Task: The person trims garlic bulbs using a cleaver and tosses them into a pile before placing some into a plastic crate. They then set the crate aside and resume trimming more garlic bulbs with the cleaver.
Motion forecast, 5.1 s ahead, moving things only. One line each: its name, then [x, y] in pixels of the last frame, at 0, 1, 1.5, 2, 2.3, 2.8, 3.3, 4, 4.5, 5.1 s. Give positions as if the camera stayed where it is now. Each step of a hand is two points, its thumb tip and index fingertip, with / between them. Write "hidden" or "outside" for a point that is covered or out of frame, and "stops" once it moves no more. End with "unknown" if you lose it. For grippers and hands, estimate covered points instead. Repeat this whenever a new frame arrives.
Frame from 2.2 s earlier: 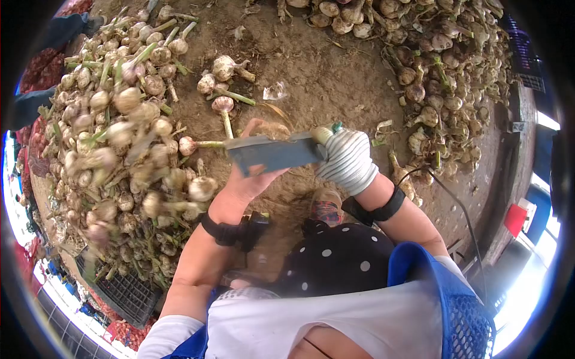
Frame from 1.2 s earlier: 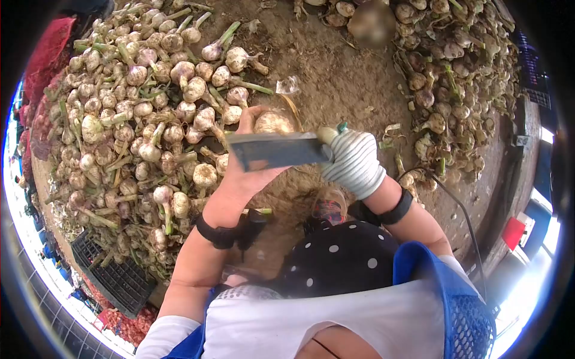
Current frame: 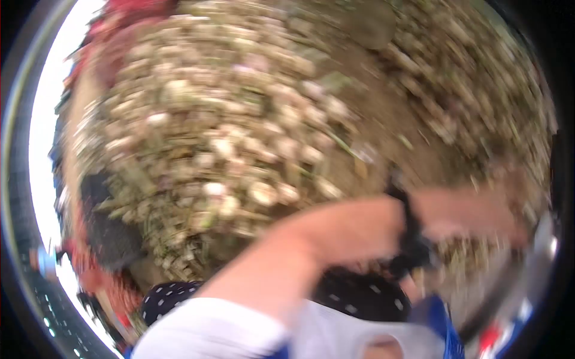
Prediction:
steel cleaver: [403, 166] [397, 163] [337, 193] [326, 199] [331, 205] [398, 178] [367, 216] [402, 181] [325, 195] [392, 173]
garlic bulb: [344, 124] [340, 142] [337, 164] [336, 174] [342, 183] [326, 159] [396, 158] hidden hidden hidden
garlic bulb: hidden hidden [321, 118] [321, 118] [321, 118] [321, 118] [321, 118] [329, 115] [333, 171] [317, 158]
left hand: [507, 221]/[515, 183] [335, 158]/[333, 128] [345, 186]/[338, 140] [345, 201]/[334, 153] [346, 217]/[338, 174] [336, 175]/[329, 149] [406, 180]/[411, 161] [318, 127]/[330, 107] [341, 185]/[335, 158] [326, 170]/[318, 142]
right hand: [363, 220]/[363, 218] [378, 197]/[383, 188] [377, 205]/[379, 202] [370, 209]/[373, 208] [367, 210]/[369, 208] [376, 209]/[374, 203] [359, 223]/[357, 221] [393, 211]/[394, 203] [369, 207]/[371, 208] [380, 207]/[382, 203]

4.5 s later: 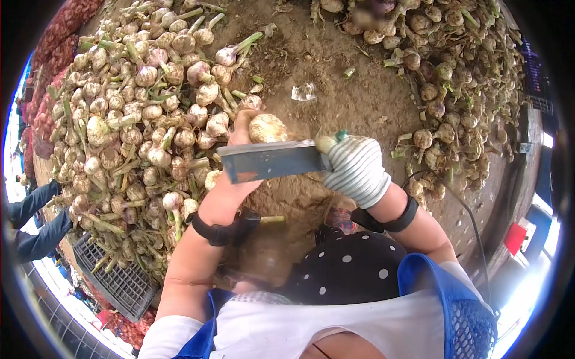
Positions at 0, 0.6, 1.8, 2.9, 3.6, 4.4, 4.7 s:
steel cleaver: [272, 161] [345, 105] [361, 103] [336, 109] [354, 117] [284, 147] [300, 133]
garlic bulb: [268, 131] [240, 125] hidden hidden hidden hidden hidden
garlic bulb: [226, 57] [226, 57] [235, 44] [238, 126] hidden hidden hidden
garlic bulb: hidden hidden hidden [230, 83] [255, 101] [281, 121] [276, 156]
left hand: [284, 142]/[265, 116] [255, 134]/[237, 107] [244, 57]/[232, 32] [249, 135]/[240, 112] [298, 74]/[323, 40] [300, 149]/[281, 108] [300, 176]/[286, 140]
right hand: [329, 154]/[331, 154] [346, 147]/[347, 142] [358, 138]/[358, 133] [331, 153]/[330, 147] [349, 154]/[349, 145] [338, 147]/[339, 144] [339, 147]/[341, 145]

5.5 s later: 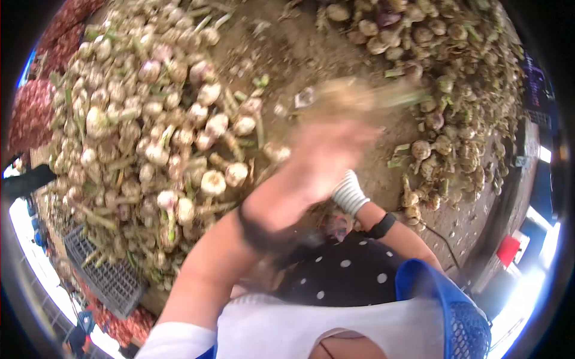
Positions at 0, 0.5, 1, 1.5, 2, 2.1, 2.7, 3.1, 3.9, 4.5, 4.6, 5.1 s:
steel cleaver: [330, 128] [346, 123] [283, 170] [356, 117] [316, 127] [320, 147] [344, 156] [285, 176] [329, 114] [356, 116] [360, 116] [327, 109]
garlic bulb: [252, 105] [267, 110] [274, 143] [270, 174] [260, 142] [248, 138] hidden hidden hidden hidden hidden hidden
garlic bulb: [244, 125] [244, 125] [244, 125] [244, 125] [260, 138] [263, 141] [278, 154] [264, 147] [222, 133] hidden hidden hidden
left hand: [382, 141]/[385, 120] [269, 127]/[252, 106] [291, 163]/[269, 125] [305, 182]/[270, 142] [267, 141]/[263, 140] [274, 131]/[273, 131] [292, 171]/[272, 141] [281, 175]/[257, 136] [231, 144]/[227, 127] [345, 91]/[323, 51] [264, 82]/[234, 62] [245, 112]/[224, 85]
right hand: [315, 179]/[315, 170] [351, 156]/[348, 152] [335, 170]/[337, 167] [373, 146]/[374, 140] [326, 164]/[326, 162] [333, 178]/[334, 177] [354, 166]/[349, 158] [335, 175]/[335, 172] [318, 171]/[315, 164] [330, 168]/[328, 162] [345, 159]/[345, 153] [339, 145]/[337, 139]

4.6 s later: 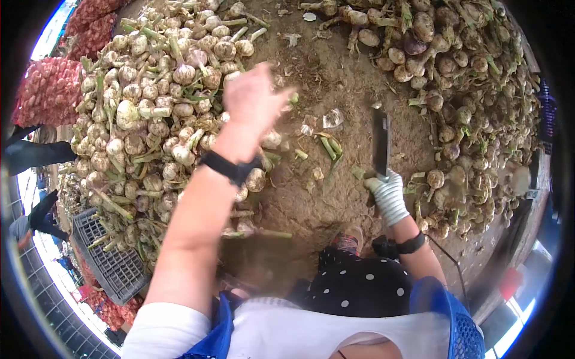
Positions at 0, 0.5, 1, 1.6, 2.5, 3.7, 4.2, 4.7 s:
steel cleaver: [381, 142] [351, 132] [343, 136] [313, 177] [330, 172] [313, 162] [373, 159] [372, 144]
garlic bulb: [241, 105] [241, 105] [299, 108] [307, 161] [252, 156] [296, 173] [419, 156] hidden
left hand: [296, 102]/[270, 79] [274, 126]/[256, 97] [312, 123]/[283, 89] [325, 191]/[303, 150] [241, 155]/[271, 129] [301, 174]/[300, 166] [353, 122]/[354, 92] [244, 88]/[229, 79]
right hand: [363, 182]/[364, 176] [359, 168]/[358, 162] [367, 166]/[370, 161] [358, 179]/[360, 177] [341, 209]/[339, 208] [356, 183]/[355, 179] [371, 177]/[375, 175] [374, 176]/[376, 172]

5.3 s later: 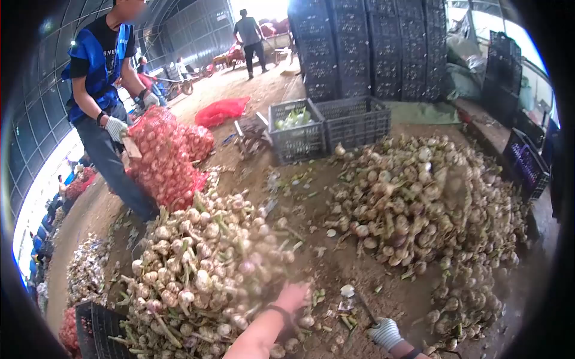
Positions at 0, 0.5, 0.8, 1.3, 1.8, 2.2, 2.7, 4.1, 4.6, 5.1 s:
steel cleaver: [367, 308] [356, 306] [354, 307] [323, 335] [322, 339] [369, 327] [325, 339] [331, 318] [343, 302] [357, 319]
purplish garlic bulb: hidden [312, 307] [304, 320] [310, 321] [320, 330] [309, 324] [323, 331] [280, 330] [305, 321] [385, 307]
left hand: [307, 301]/[308, 285] [322, 317]/[311, 300] [315, 325]/[308, 308] [324, 335]/[309, 314] [331, 341]/[319, 328] [324, 337]/[304, 313] [331, 347]/[324, 332] [291, 332]/[279, 321] [316, 328]/[303, 311] [379, 321]/[373, 292]
right hand: [367, 330]/[371, 328] [358, 330]/[361, 328] [356, 330]/[359, 327] [351, 333]/[353, 332] [353, 336]/[354, 333] [371, 330]/[370, 326] [358, 335]/[359, 333] [328, 342]/[330, 338] [339, 330]/[337, 326] [355, 351]/[357, 346]

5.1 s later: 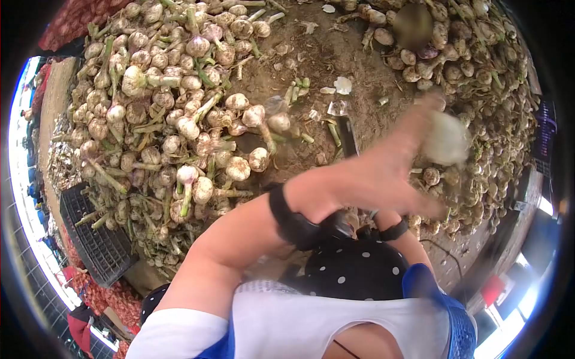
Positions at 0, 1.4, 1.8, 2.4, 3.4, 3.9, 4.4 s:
steel cleaver: [347, 136] [339, 142] [369, 117] [373, 132] [308, 171] [351, 128] [333, 121]
garlic bulb: [279, 122] [319, 176] [283, 118] hidden hidden hidden hidden
garlic bulb: [254, 116] [254, 116] [254, 116] [254, 116] [290, 142] [226, 129] hidden
left hand: [416, 161]/[417, 96] [340, 203]/[324, 155] [302, 120]/[296, 111] [344, 122]/[320, 83] [305, 162]/[286, 118] [244, 145]/[214, 112] [47, 179]/[47, 174]
right hand: [338, 182]/[341, 175] [363, 169]/[368, 167] [350, 159]/[348, 154] [354, 167]/[357, 161] [351, 176]/[353, 174] [348, 168]/[344, 156] [333, 160]/[330, 153]

